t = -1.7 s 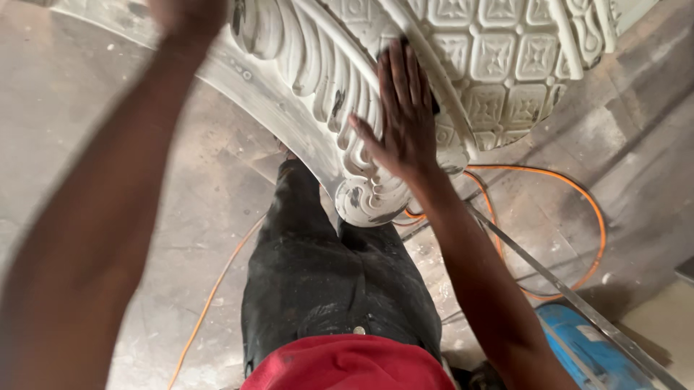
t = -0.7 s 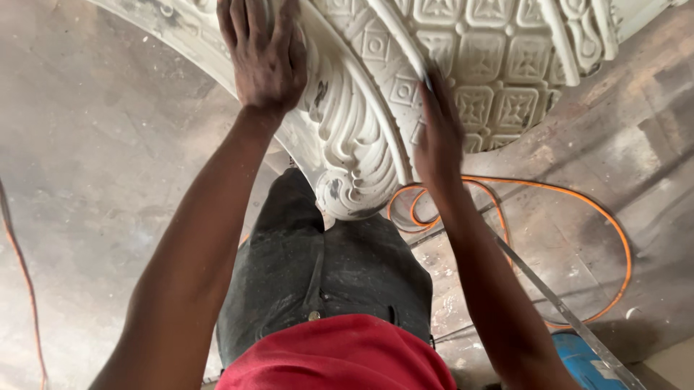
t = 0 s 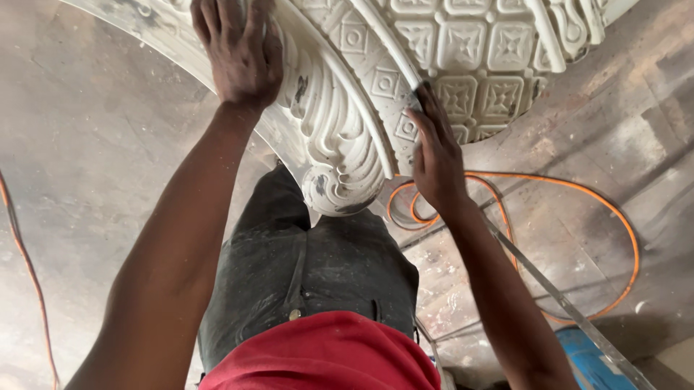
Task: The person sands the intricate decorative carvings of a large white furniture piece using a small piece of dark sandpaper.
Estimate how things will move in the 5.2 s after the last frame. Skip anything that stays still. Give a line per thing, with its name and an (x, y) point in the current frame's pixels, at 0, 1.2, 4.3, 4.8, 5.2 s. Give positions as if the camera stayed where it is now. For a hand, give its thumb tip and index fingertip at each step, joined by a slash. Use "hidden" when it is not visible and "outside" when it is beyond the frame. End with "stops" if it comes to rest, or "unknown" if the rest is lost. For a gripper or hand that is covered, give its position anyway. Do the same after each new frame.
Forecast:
small dark sandpaper piece: (423, 100) (467, 165) (397, 106) (339, 16) (367, 59)
left hand: (263, 29)/outside (266, 26)/outside (272, 18)/(267, 5) (281, 33)/outside (201, 34)/outside
right hand: (429, 142)/(418, 113) (477, 182)/(465, 155) (365, 157)/(385, 110) (312, 73)/(310, 19) (330, 98)/(338, 47)

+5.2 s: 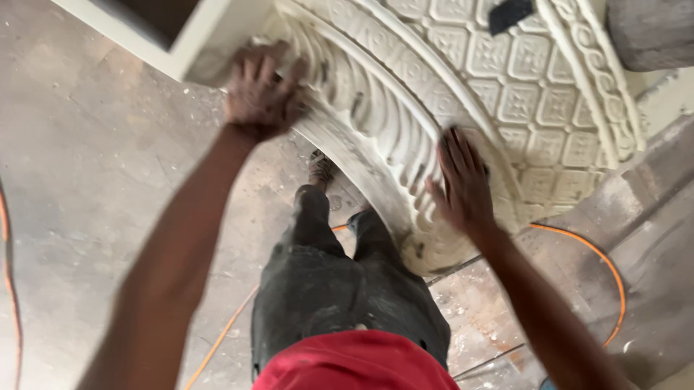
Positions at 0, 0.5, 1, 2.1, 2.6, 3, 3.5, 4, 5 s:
small dark sandpaper piece: (463, 152) (405, 101) (335, 30) (371, 99) (351, 105) (345, 92) (344, 71) (350, 102) (348, 54)
left hand: (307, 106)/(303, 61) (316, 107)/(325, 71) (316, 105)/(314, 73) (301, 91)/(292, 62) (290, 86)/(277, 52) (285, 87)/(274, 48) (281, 86)/(280, 47) (287, 86)/(284, 43) (285, 103)/(274, 62)
right hand: (423, 178)/(437, 138) (395, 130)/(387, 90) (329, 52)/(301, 21) (352, 118)/(343, 85) (313, 119)/(331, 79) (303, 105)/(328, 69) (304, 97)/(327, 58) (310, 110)/(334, 73) (321, 103)/(309, 57)

